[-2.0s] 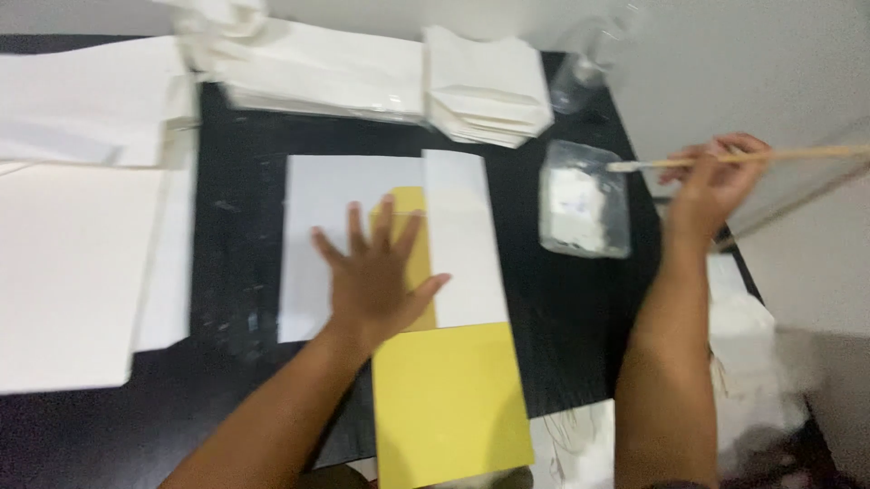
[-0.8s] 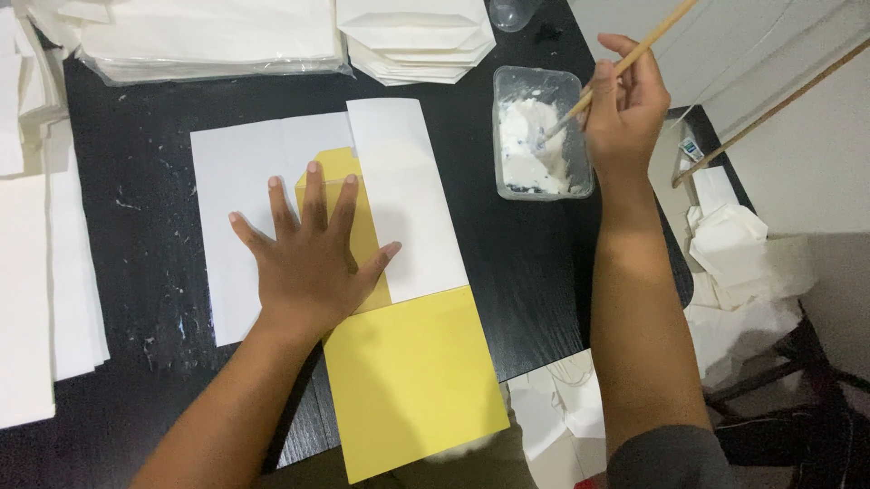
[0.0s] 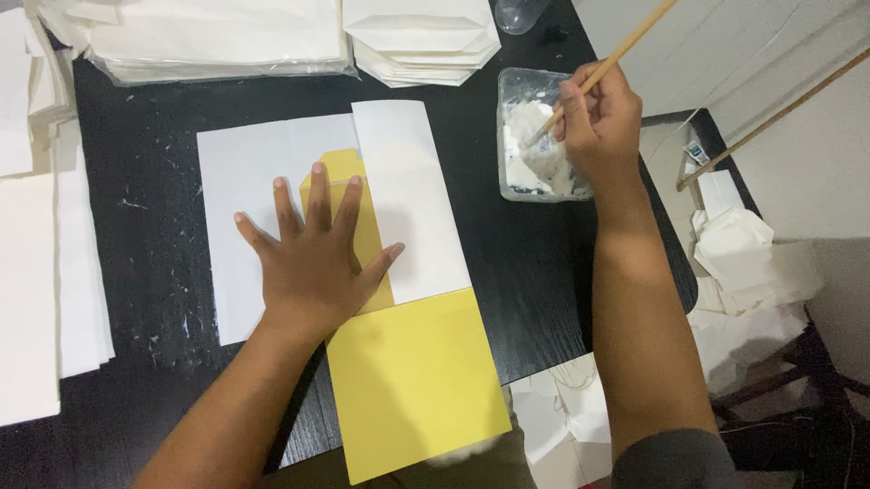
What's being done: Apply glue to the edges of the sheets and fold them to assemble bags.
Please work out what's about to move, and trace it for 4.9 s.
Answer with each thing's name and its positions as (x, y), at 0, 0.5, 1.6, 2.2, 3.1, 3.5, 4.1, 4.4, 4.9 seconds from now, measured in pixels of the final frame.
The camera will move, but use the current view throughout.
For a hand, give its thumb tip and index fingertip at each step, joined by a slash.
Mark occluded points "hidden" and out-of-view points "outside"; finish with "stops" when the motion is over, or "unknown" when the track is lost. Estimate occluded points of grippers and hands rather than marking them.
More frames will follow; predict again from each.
wooden-handled glue brush: (604, 68) (603, 64) (684, 53) (246, 111) (229, 123) (233, 115) (250, 99) (282, 120) (241, 195)
left hand: (397, 248)/(354, 181) (398, 248)/(354, 181) (398, 249)/(354, 181) (399, 238)/(358, 192) (384, 249)/(349, 217) (388, 249)/(351, 221) (384, 252)/(348, 221) (378, 249)/(336, 208) (360, 233)/(328, 213)
right hand: (566, 82)/(568, 88) (556, 87)/(559, 92) (652, 48)/(641, 58) (208, 183)/(201, 170) (219, 204)/(191, 184) (215, 203)/(183, 178) (213, 187)/(187, 164) (212, 190)/(190, 178) (191, 210)/(180, 206)

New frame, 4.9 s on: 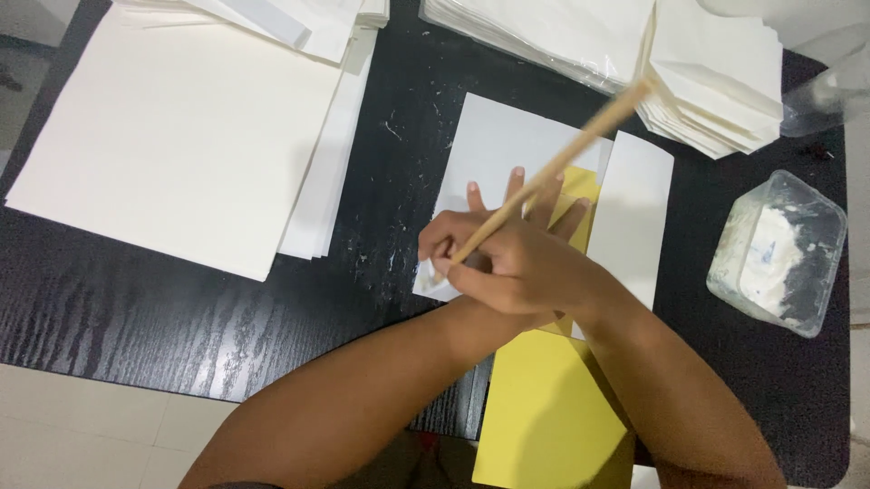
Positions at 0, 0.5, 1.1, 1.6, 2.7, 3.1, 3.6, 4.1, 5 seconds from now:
wooden-handled glue brush: (527, 190) (561, 96) (595, 99) (577, 104) (580, 93) (693, 83) outside outside outside
left hand: (556, 258)/(525, 221) (588, 283)/(552, 235) (585, 281)/(553, 240) (579, 290)/(550, 224) (587, 279)/(554, 232) (591, 285)/(568, 210) (593, 293)/(582, 211) (599, 295)/(588, 213) (600, 295)/(591, 214)
right hand: (475, 180)/(466, 172) (490, 134)/(501, 124) (493, 128)/(505, 131) (483, 166)/(489, 164) (488, 146)/(499, 148) (568, 89)/(584, 92) outside outside (865, 244)/(858, 250)

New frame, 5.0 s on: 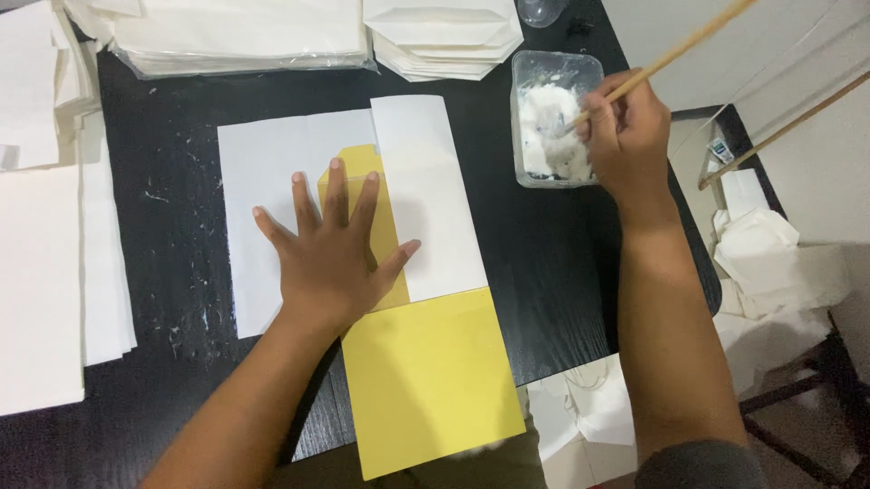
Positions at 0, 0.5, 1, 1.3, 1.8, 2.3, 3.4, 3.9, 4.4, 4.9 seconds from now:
wooden-handled glue brush: (648, 71) (642, 69) (710, 67) (707, 78) (278, 31) (187, 70) (198, 55) (214, 29) (235, 14) (213, 29)
left hand: (413, 246)/(372, 178) (412, 246)/(371, 178) (411, 247)/(368, 179) (409, 246)/(362, 175) (399, 237)/(355, 170) (399, 236)/(357, 179) stops
right hand: (592, 94)/(592, 101) (578, 104)/(577, 111) (687, 60)/(668, 74) (687, 63)/(685, 67) (250, 67)/(259, 49) (176, 100)/(171, 79) (188, 80)/(188, 68) (190, 61)/(193, 52) (197, 66)/(184, 47) (190, 61)/(190, 50)

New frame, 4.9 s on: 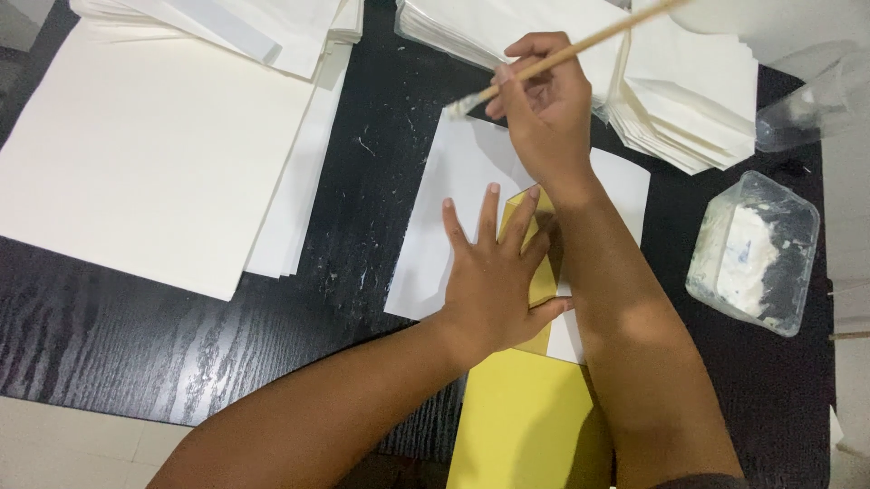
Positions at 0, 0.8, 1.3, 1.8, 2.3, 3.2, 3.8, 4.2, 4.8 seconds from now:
wooden-handled glue brush: (560, 57) (548, 60) (522, 72) (537, 117) outside (804, 284) (848, 302) stops
left hand: (575, 303)/(549, 228) (575, 304)/(547, 230) (574, 302)/(547, 230) (580, 303)/(557, 222) (583, 306)/(569, 222) (578, 312)/(568, 233) (575, 303)/(565, 227) (552, 216)/(540, 181) (529, 150)/(504, 146)
right hand: (499, 66)/(507, 58) (488, 78)/(497, 67) (456, 114)/(456, 111) (522, 116)/(494, 132) (869, 266)/outside (783, 257)/(803, 226) (608, 273)/(631, 233) (591, 274)/(606, 232) (586, 275)/(607, 228)

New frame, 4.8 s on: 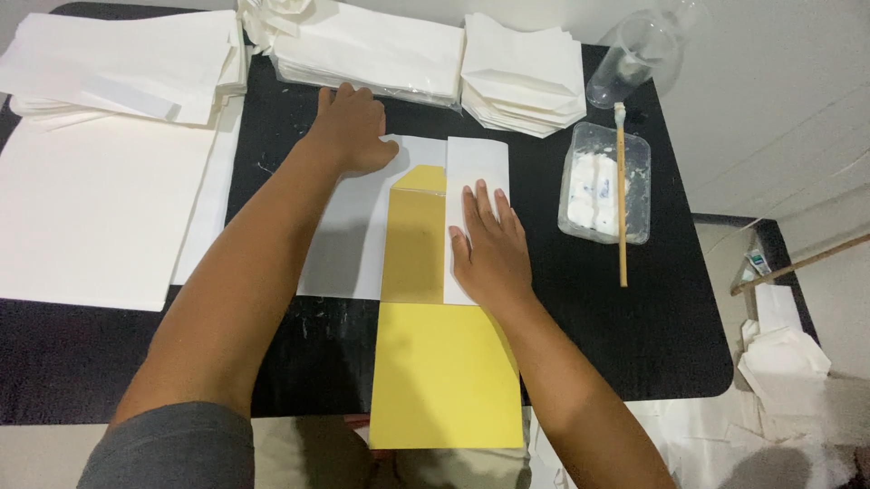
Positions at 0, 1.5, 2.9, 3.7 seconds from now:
white paper sheet with folded flap: (408, 215) (419, 207) (450, 195) (449, 197)
left hand: (393, 145)/(376, 147) (360, 204)/(318, 167) (426, 260)/(452, 213) (465, 337)/(457, 257)
right hand: (455, 232)/(467, 192) (458, 215)/(469, 180) (475, 218)/(467, 173) (474, 223)/(467, 174)

